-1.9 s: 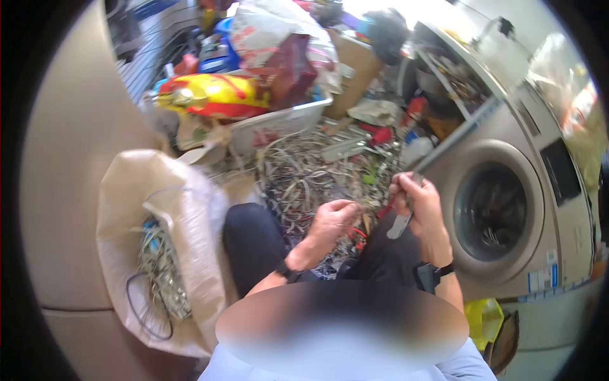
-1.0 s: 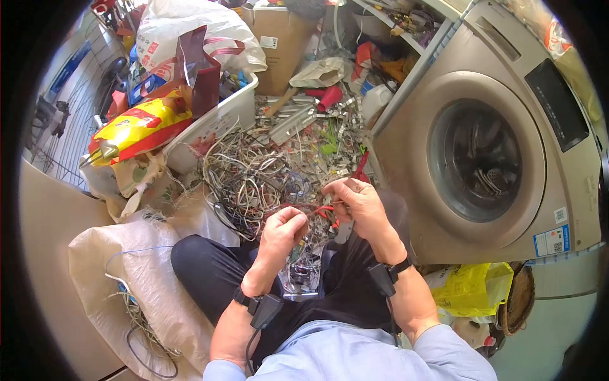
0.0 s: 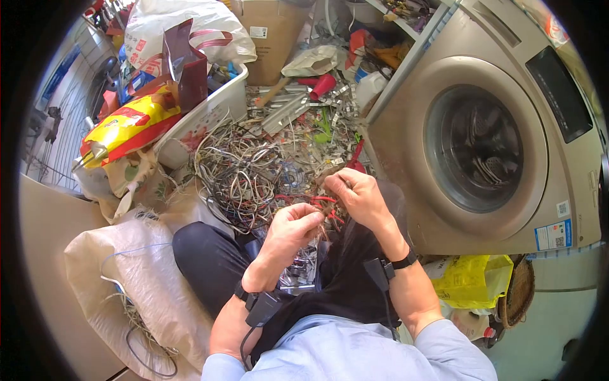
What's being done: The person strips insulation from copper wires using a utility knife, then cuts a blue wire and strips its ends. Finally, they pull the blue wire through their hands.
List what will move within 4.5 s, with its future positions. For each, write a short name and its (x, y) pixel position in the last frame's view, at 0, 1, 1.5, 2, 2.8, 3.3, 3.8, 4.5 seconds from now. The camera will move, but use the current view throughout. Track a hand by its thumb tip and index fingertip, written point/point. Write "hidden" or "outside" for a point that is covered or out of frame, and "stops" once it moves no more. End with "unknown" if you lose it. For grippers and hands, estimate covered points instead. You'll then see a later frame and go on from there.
metal utility knife: hidden hidden (342, 219) (364, 193) (343, 217) (338, 222) (372, 209) (349, 228)
bundle of copper wire: (320, 228) (293, 195) (318, 211) (331, 220) (306, 205) (316, 207) (283, 218) (311, 212)
left hand: (321, 214)/(322, 217) (288, 186)/(291, 179) (321, 198)/(326, 201) (326, 204)/(329, 209) (293, 186)/(304, 193) (298, 189)/(304, 204) (262, 186)/(264, 206) (305, 200)/(310, 204)
right hand: (327, 182)/(325, 182) (332, 187)/(328, 186) (331, 186)/(326, 187) (368, 163)/(364, 170) (345, 183)/(338, 190) (339, 187)/(334, 194) (384, 171)/(377, 178) (346, 192)/(337, 192)

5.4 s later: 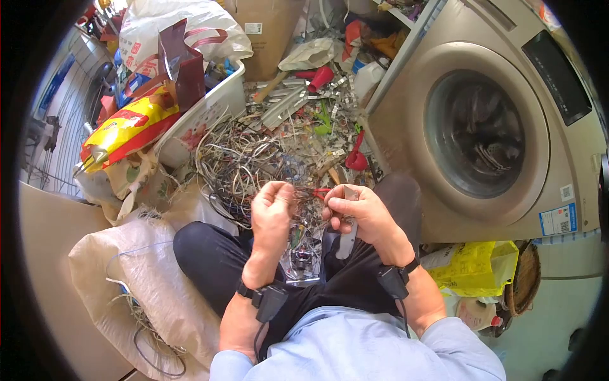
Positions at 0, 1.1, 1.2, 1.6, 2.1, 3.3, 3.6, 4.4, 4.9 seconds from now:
metal utility knife: (348, 227) (226, 183) (357, 175) hidden hidden hidden hidden hidden hidden
bundle of copper wire: (294, 205) (257, 210) (258, 200) (393, 128) (399, 161) (363, 191) (381, 179) (326, 145) (296, 137)
left hand: (289, 184)/(293, 191) (239, 190)/(243, 194) (240, 175)/(249, 180) (385, 121)/(399, 122) (392, 149)/(393, 145) (310, 155)/(311, 148) (319, 157)/(319, 149) (318, 118)/(332, 122) (286, 106)/(297, 110)
right hand: (331, 201)/(327, 203) (188, 205)/(190, 198) (303, 154)/(300, 143) (383, 141)/(379, 121) (403, 152)/(400, 148) (366, 186)/(368, 183) (385, 177)/(387, 177) (331, 144)/(325, 120) (312, 173)/(306, 149)

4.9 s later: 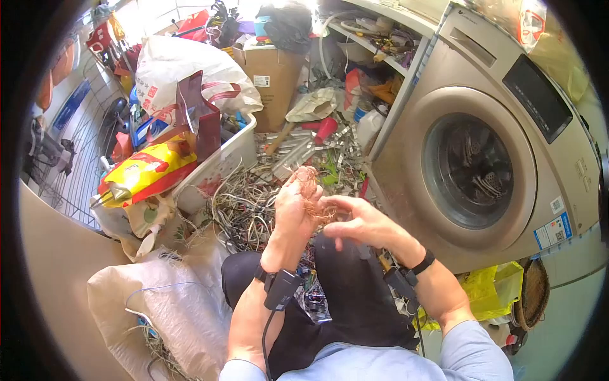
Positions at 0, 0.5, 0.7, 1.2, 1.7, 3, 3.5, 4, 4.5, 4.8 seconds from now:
metal utility knife: hidden hidden hidden hidden (390, 210) hidden hidden (347, 151) (316, 159) (344, 148)
bundle of copper wire: (312, 195) (334, 200) (344, 197) (323, 196) (333, 206) hidden hidden hidden hidden hidden
left hand: (302, 168)/(312, 171) (325, 185)/(340, 180) (335, 188)/(348, 177) (320, 192)/(322, 182) (331, 205)/(335, 197) (340, 219)/(344, 212) (324, 222)/(331, 217) (211, 181)/(213, 176) (232, 188)/(233, 186) (293, 197)/(292, 203)
right hand: (327, 226)/(320, 205) (329, 202)/(329, 188) (343, 195)/(342, 188) (359, 201)/(359, 196) (374, 214)/(369, 212) unknown

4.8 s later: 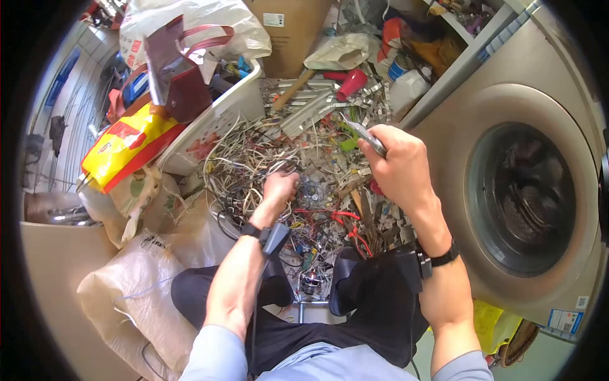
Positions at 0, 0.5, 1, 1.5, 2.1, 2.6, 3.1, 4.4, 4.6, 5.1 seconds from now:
metal utility knife: (372, 142) (389, 140) (375, 148) (303, 161) (502, 134) (532, 172) (413, 144) (305, 179) (301, 182) (300, 177)
blue wire: (310, 192) (313, 190) (301, 215) (267, 193) (399, 142) (407, 169) (343, 195) (281, 195) (281, 191) (271, 179)
left hand: (296, 175)/(295, 182) (313, 181)/(316, 183) (269, 187)/(276, 198) (248, 200)/(258, 205) (285, 206)/(286, 202) (302, 161)/(320, 166) (272, 183)/(286, 176) (260, 178)/(276, 186) (270, 185)/(278, 181) (258, 176)/(264, 171)
right hand: (366, 144)/(372, 142) (386, 145)/(389, 140) (367, 154)/(375, 155) (295, 180)/(299, 187) (475, 110)/(467, 108) (509, 151)/(495, 144) (402, 146)/(405, 143) (291, 189)/(295, 186) (295, 191)/(301, 186) (282, 187)/(280, 187)

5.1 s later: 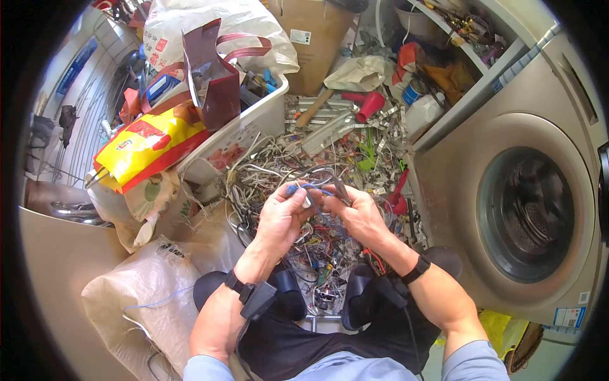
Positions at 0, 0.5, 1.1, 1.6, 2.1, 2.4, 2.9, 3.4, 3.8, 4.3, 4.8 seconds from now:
metal utility knife: (343, 192) (357, 181) (365, 167) (345, 180) (354, 177) (344, 183) (346, 194) (351, 204) (350, 190) (360, 185) (363, 191)
blue wire: (312, 193) (316, 195) (327, 192) (320, 197) (332, 190) (321, 200) (321, 208) (322, 214) (329, 211) (330, 207) (331, 221)
left hand: (301, 190)/(307, 184) (315, 198)/(313, 192) (325, 213)/(323, 212) (323, 205)/(325, 205) (317, 205)/(313, 185) (317, 196)/(320, 190) (303, 186)/(308, 190) (323, 206)/(327, 204) (317, 211)/(320, 195) (315, 207)/(321, 197) (320, 216)/(330, 208)
right hand: (326, 201)/(322, 201) (336, 190)/(330, 188) (348, 171)/(342, 171) (327, 192)/(324, 194) (332, 194)/(333, 191) (324, 200)/(324, 195) (322, 202)/(320, 195) (328, 210)/(326, 199) (329, 202)/(327, 191) (342, 191)/(341, 183) (344, 201)/(345, 193)

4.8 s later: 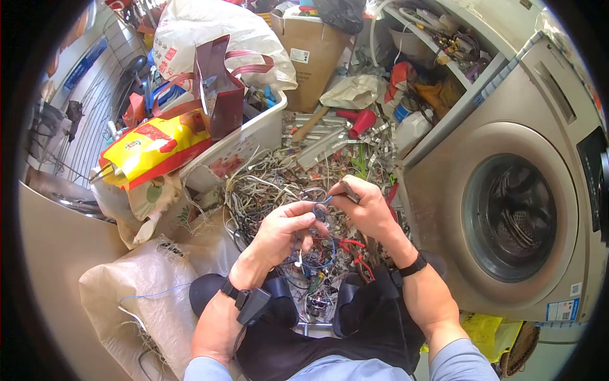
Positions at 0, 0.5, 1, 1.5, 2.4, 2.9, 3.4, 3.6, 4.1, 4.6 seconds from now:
metal utility knife: (351, 193) (332, 221) (357, 186) (338, 216) (389, 173) (351, 197) (330, 236) (320, 231) (346, 197) (360, 194)
blue wire: (323, 219) (320, 227) (327, 223) (315, 224) (319, 233) (327, 225) (320, 226) (318, 239) (322, 228) (323, 229)
left hand: (312, 214)/(322, 208) (313, 211)/(315, 210) (316, 209)/(321, 205) (307, 201)/(312, 196) (305, 204)/(308, 202) (312, 204)/(313, 196) (313, 202)/(315, 209) (312, 202)/(315, 208) (302, 207)/(303, 214) (304, 206)/(304, 214)
right hand: (334, 202)/(335, 195) (328, 225)/(334, 221) (345, 188)/(343, 184) (324, 219)/(320, 227) (379, 170)/(375, 172) (338, 201)/(333, 213) (332, 226)/(330, 221) (331, 227)/(336, 227) (354, 198)/(357, 196) (357, 201)/(364, 195)

